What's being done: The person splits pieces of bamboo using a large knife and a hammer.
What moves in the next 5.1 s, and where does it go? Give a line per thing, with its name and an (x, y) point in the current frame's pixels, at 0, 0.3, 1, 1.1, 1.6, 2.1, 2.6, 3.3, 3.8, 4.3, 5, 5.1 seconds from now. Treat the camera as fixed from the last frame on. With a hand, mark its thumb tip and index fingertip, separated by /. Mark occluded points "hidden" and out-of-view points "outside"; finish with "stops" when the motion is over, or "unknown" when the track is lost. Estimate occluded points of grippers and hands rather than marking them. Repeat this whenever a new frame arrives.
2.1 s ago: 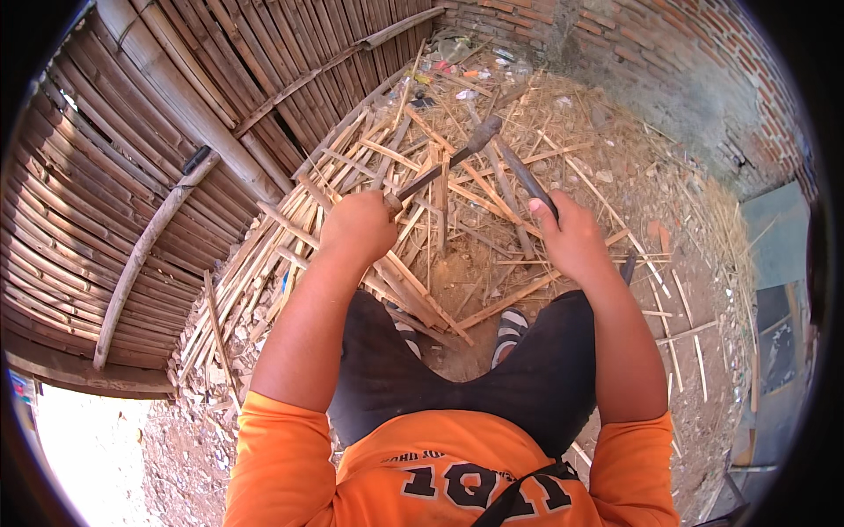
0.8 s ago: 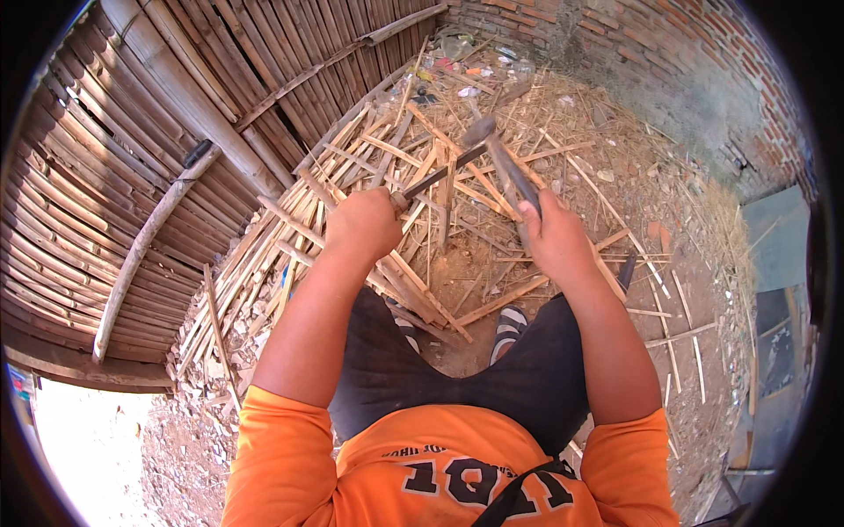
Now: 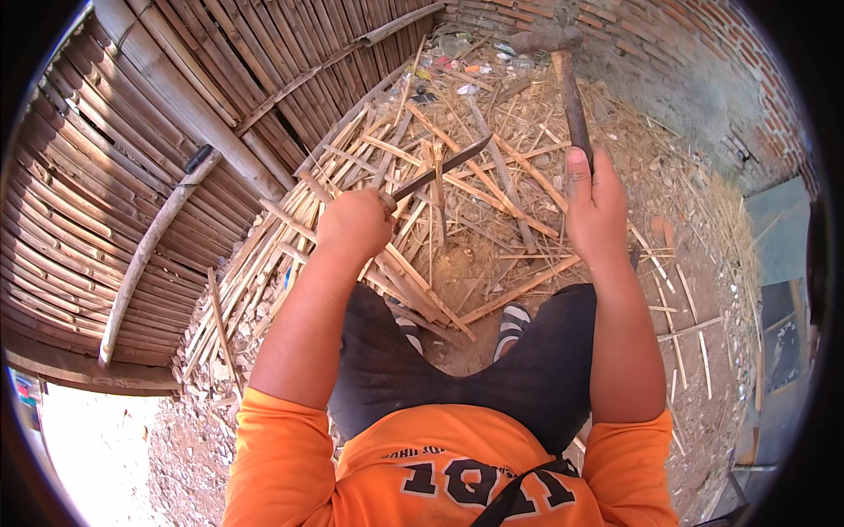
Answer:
hammer with wooden handle: (574, 111) (508, 174) (565, 117) (505, 175) (505, 175) (505, 190) (521, 179) (570, 115) (572, 109) (580, 109) (515, 174) (530, 152)
large knife: (433, 174) (435, 177) (436, 171) (446, 172) (445, 173) (458, 182) (456, 181) (437, 176) (441, 176) (447, 177) stops
partly split bamboo piece: (439, 198) (439, 198) (439, 198) (439, 198) (439, 198) (467, 197) (462, 197) (445, 194) (446, 194) (451, 195) (456, 190) (456, 190)
left hand: (387, 221)/(375, 216) (389, 221)/(380, 213) (385, 211)/(385, 210) (393, 208)/(392, 207) (393, 211)/(389, 207) (407, 216)/(401, 210) (404, 217)/(413, 210) (390, 218)/(383, 213) (390, 219)/(388, 214) (398, 221)/(399, 213) stops
right hand: (564, 153)/(567, 173) (525, 195)/(539, 210) (554, 154)/(560, 172) (514, 205)/(531, 217) (515, 207)/(529, 216) (519, 212)/(536, 225) (534, 201)/(548, 221) (569, 153)/(567, 172) (569, 149)/(570, 168) (574, 146)/(573, 167) (521, 198)/(532, 212) (538, 184)/(546, 197)

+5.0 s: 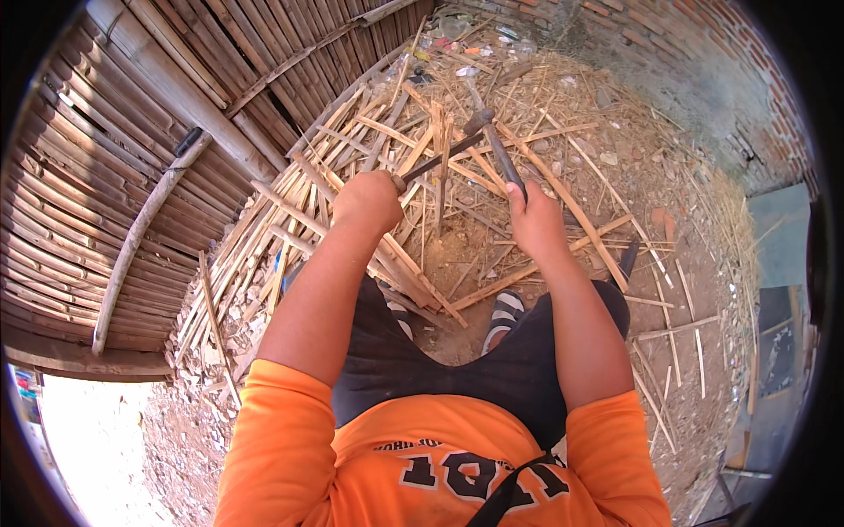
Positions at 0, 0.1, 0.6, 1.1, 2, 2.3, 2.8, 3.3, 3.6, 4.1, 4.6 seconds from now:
hammer with wooden handle: (504, 158) (520, 135) (520, 138) (496, 165) (502, 163) (511, 156) (496, 168) (492, 170) (543, 136) (552, 126) (532, 122)
partly split bamboo piece: (440, 174) (440, 174) (436, 173) (435, 171) (441, 174) (446, 170) (445, 167) (446, 165) (444, 163) (441, 162) (434, 157)
right hand: (510, 184)/(522, 198) (527, 169)/(537, 183) (531, 167)/(539, 183) (515, 191)/(527, 204) (517, 191)/(527, 203) (518, 190)/(529, 201) (509, 196)/(521, 204) (507, 198)/(520, 208) (538, 172)/(543, 187) (543, 168)/(543, 186) (541, 161)/(534, 177)

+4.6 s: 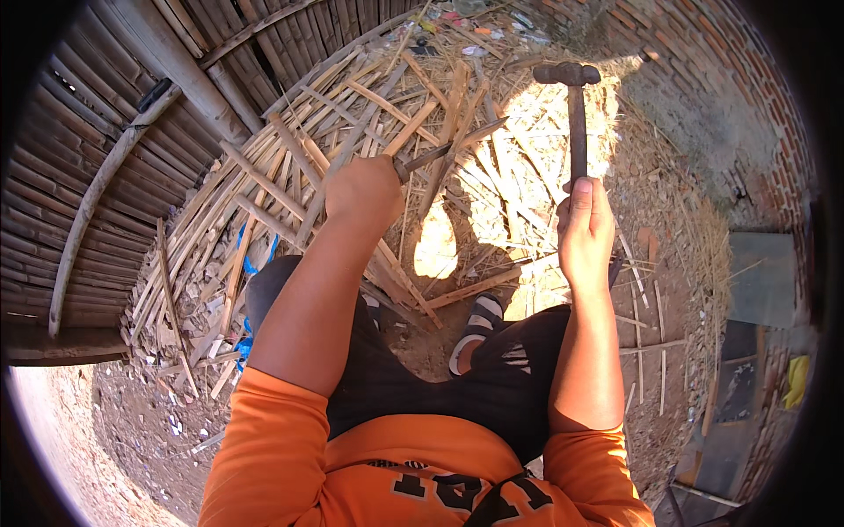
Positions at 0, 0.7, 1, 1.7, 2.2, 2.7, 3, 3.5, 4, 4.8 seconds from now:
hammer with wooden handle: (578, 133) (509, 162) (564, 140) (533, 151) (556, 145) (572, 140) (527, 155) (556, 143) (574, 133) (512, 166)
large knife: (443, 150) (443, 150) (446, 151) (445, 154) (447, 156) (440, 161) (444, 162) (445, 165) (440, 167) (438, 172)
left hand: (388, 188)/(379, 180) (395, 185)/(382, 179) (403, 189)/(387, 182) (405, 194)/(387, 186) (398, 194)/(388, 191) (400, 199)/(381, 195) (390, 200)/(389, 195) (393, 202)/(390, 199) (388, 202)/(384, 199) (385, 207)/(386, 200)
right hand: (581, 182)/(565, 195) (517, 197)/(526, 211) (556, 185)/(550, 196) (542, 191)/(542, 202) (558, 188)/(551, 201) (563, 184)/(555, 193) (534, 192)/(534, 207) (554, 185)/(548, 199) (562, 180)/(553, 193) (522, 195)/(525, 209)

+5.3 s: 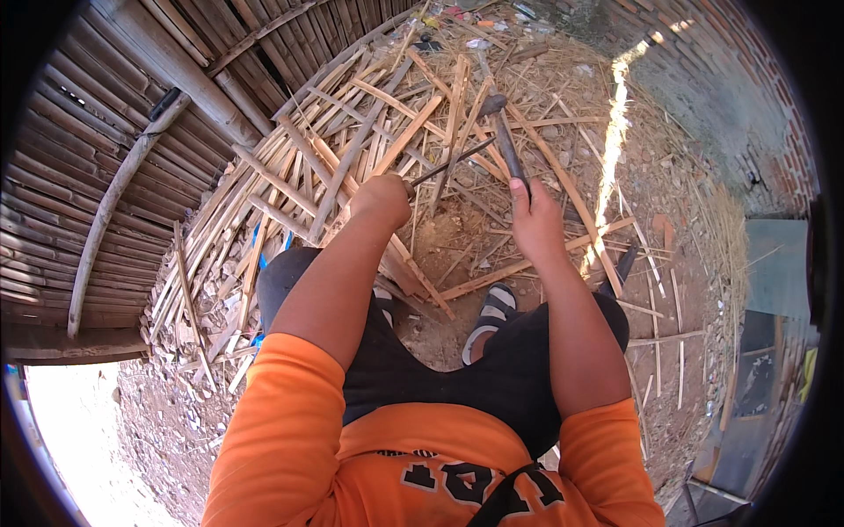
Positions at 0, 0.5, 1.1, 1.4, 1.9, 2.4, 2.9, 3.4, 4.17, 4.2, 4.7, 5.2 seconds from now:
hammer with wooden handle: (508, 146) (514, 140) (529, 122) (489, 178) (494, 172) (500, 154) (508, 153) (511, 142) (477, 182) (478, 186) (472, 184) (472, 182)
large knife: (442, 167) (443, 167) (433, 165) (435, 170) (437, 162) (439, 172) (435, 171) (431, 171) (431, 175) stops
left hand: (400, 201)/(403, 197) (398, 202)/(402, 198) (392, 195)/(387, 193) (401, 199)/(393, 195) (396, 195)/(392, 191) (399, 205)/(398, 201) stops
right hand: (515, 179)/(521, 197) (521, 175)/(526, 192) (528, 157)/(532, 175) (495, 198)/(505, 211) (500, 197)/(509, 210) (502, 185)/(512, 197) (509, 184)/(517, 198) (510, 171)/(514, 190) (487, 197)/(498, 210) (482, 204)/(495, 217) (478, 208)/(490, 221) (478, 202)/(489, 215)

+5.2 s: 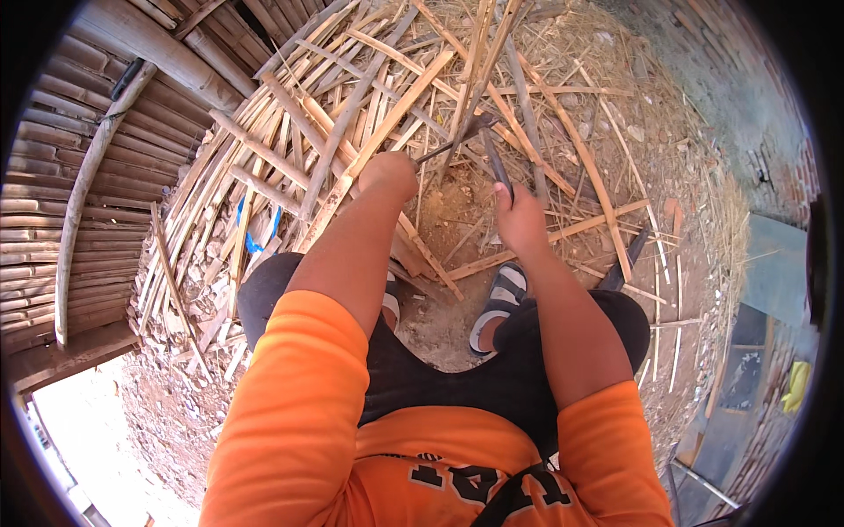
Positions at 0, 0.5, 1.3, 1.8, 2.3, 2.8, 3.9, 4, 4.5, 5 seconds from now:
hammer with wooden handle: (494, 157) (500, 154) (511, 148) (561, 111) (588, 100) (572, 95) (572, 86) (571, 75) (573, 79) (597, 117)
large knife: (443, 148) (443, 151) (433, 151) (443, 146) (455, 181) (457, 183) (466, 180) (460, 175) (458, 160) (458, 142)
partly split bamboo piece: (471, 86) (473, 86) (437, 86) (465, 83) (537, 127) (525, 123) (529, 115) (527, 105) (525, 90) (496, 92)
left hand: (405, 180)/(404, 174) (405, 181)/(402, 177) (400, 187)/(383, 180) (417, 184)/(400, 175) (451, 174)/(419, 139) outside/(427, 416) (469, 231)/(427, 170) (434, 223)/(408, 184) (426, 195)/(399, 191) (419, 177)/(407, 171)
right hand: (502, 181)/(511, 195) (505, 179)/(515, 192) (514, 172)/(517, 191) (518, 130)/(535, 154) (532, 115)/(554, 116) (514, 112)/(536, 113) (511, 107)/(532, 111) (507, 98)/(529, 103) (530, 80)/(538, 103) (583, 145)/(572, 160)

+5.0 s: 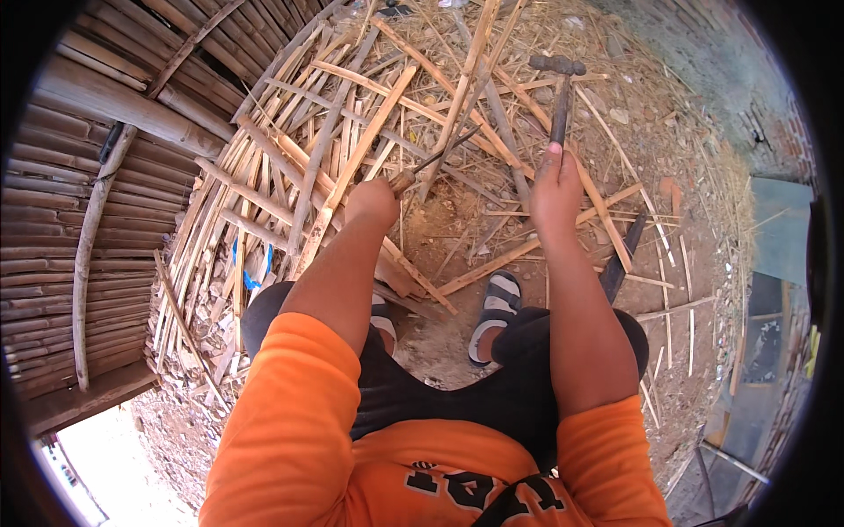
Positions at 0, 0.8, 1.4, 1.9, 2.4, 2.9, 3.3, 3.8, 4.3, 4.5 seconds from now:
hammer with wooden handle: (561, 112) (447, 192) (473, 160) (486, 164) (479, 149) (491, 138) (484, 151) (490, 138) (504, 116) (471, 176)
large knife: (430, 159) (425, 162) (412, 166) (419, 173) (419, 172) (424, 179) (419, 174) (416, 176) stops
partly split bamboo piece: (460, 103) (452, 103) (428, 104) (448, 111) (444, 106) (468, 101) (448, 107) (443, 112) (429, 116) (441, 111)
left hand: (395, 200)/(384, 196) (387, 207)/(383, 205) (386, 209)/(370, 208) (388, 214)/(377, 210) (383, 214)/(373, 210) (385, 216)/(383, 211) (380, 215)/(378, 210) (379, 219)/(377, 215) stops
right hand: (549, 146)/(543, 162) (457, 214)/(472, 224) (488, 181)/(499, 194) (489, 181)/(499, 195) (481, 178)/(491, 191) (492, 168)/(496, 184) (487, 175)/(494, 190) (493, 165)/(497, 183) (495, 147)/(499, 164) (475, 189)/(488, 204)

